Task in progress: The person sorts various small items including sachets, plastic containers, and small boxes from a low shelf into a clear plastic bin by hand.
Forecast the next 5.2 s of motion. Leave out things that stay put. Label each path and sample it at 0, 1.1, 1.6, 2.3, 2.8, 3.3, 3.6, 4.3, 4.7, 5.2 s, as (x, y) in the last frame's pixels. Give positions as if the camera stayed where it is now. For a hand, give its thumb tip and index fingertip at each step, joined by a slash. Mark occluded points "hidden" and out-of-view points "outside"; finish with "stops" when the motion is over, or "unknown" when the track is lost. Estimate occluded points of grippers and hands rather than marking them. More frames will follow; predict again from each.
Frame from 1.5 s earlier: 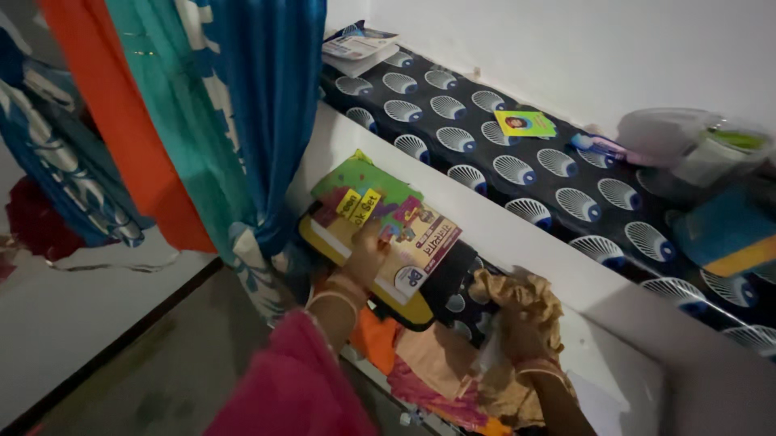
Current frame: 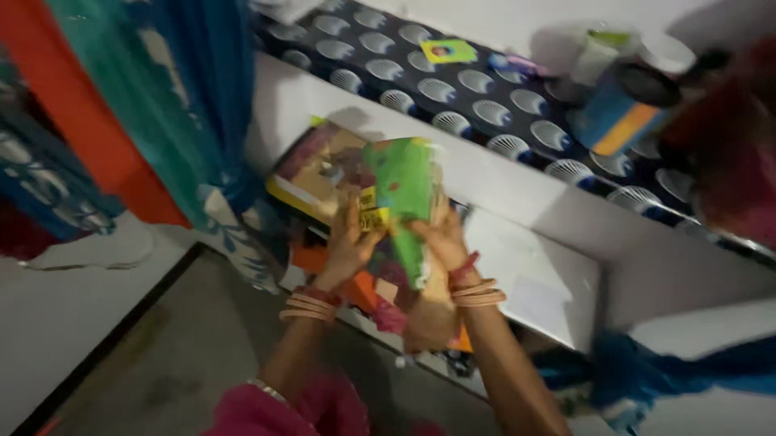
green printed bag with white handles: (400, 194) (534, 251) (545, 244) stops
crumpled tan cloth: (433, 303) (603, 362) (526, 290) (370, 192) (330, 168) (319, 214) (317, 259) (296, 277) (292, 275) (301, 275)
thick book with tan and maroon cover: (325, 170) (325, 170) (325, 170) (325, 170) (325, 170) (325, 170) (325, 170) (340, 159) (344, 149) (342, 171)
left hand: (377, 227)/(363, 193) (510, 243)/(528, 253) (445, 254)/(448, 251) (316, 188)/(323, 194) (296, 202)/(329, 207) (298, 223)/(315, 216) (291, 248)/(317, 236) (256, 266)/(284, 246) (251, 267)/(284, 245) (261, 265)/(288, 244)
right hand: (415, 222)/(409, 201) (627, 352)/(626, 336) (544, 277)/(542, 262) (348, 186)/(376, 159) (295, 158)/(313, 129) (312, 220)/(301, 210) (330, 227)/(324, 215) (339, 206)/(344, 166) (354, 163)/(353, 140) (357, 152)/(361, 146)

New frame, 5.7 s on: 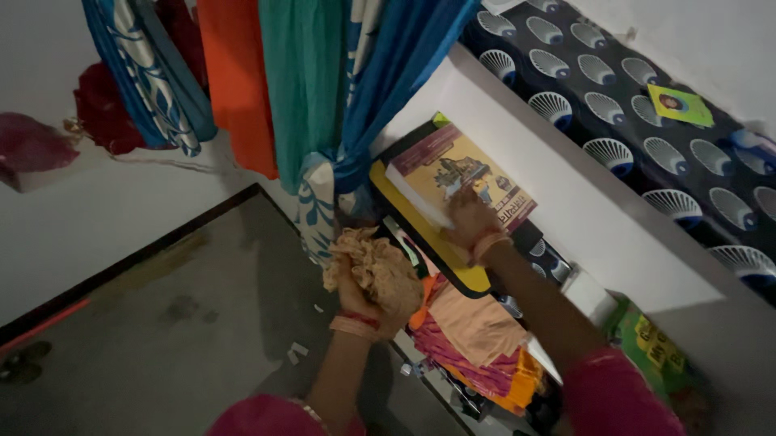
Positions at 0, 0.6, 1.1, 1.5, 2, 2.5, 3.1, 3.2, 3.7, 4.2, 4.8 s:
crumpled tan cloth: (376, 276) (380, 285) (381, 285) (379, 286) (399, 275) stops
left hand: (341, 251)/(377, 242) (342, 257)/(374, 245) (343, 260)/(377, 249) (339, 262)/(375, 249) (392, 247)/(412, 250) (406, 245)/(409, 254) (399, 246)/(405, 253) (396, 248)/(401, 256) (393, 247)/(393, 254) (395, 253)/(399, 259) (394, 249)/(399, 258)
right hand: (443, 231)/(459, 193) (478, 196)/(488, 173) (484, 194)/(492, 162) (518, 154)/(534, 117) (487, 165)/(499, 131) (456, 245)/(457, 212) (466, 244)/(459, 212) (466, 242)/(460, 210) (471, 225)/(460, 204) (476, 231)/(462, 211) (484, 216)/(464, 202)

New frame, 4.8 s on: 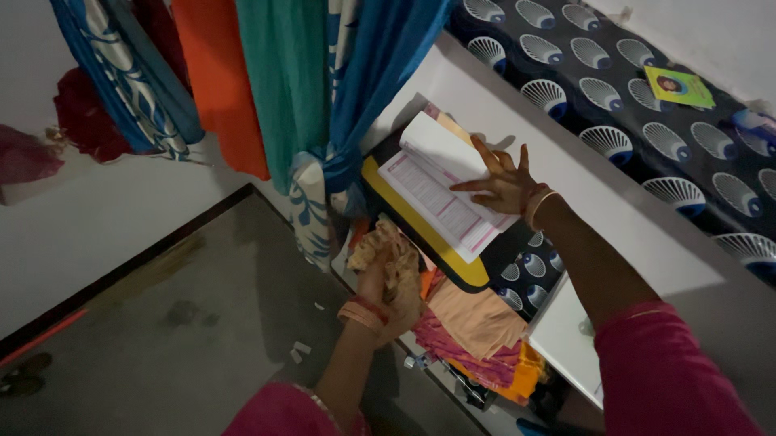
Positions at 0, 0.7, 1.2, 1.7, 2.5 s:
crumpled tan cloth: (388, 266) (391, 270) (387, 271) (388, 272) (375, 281)
left hand: (385, 243)/(391, 252) (387, 245)/(386, 258) (384, 248)/(385, 255) (381, 249)/(390, 256) (477, 265)/(467, 252)
right hand: (476, 206)/(455, 192) (481, 203)/(455, 169) (474, 209)/(478, 200) (469, 217)/(476, 198) (488, 207)/(484, 189)

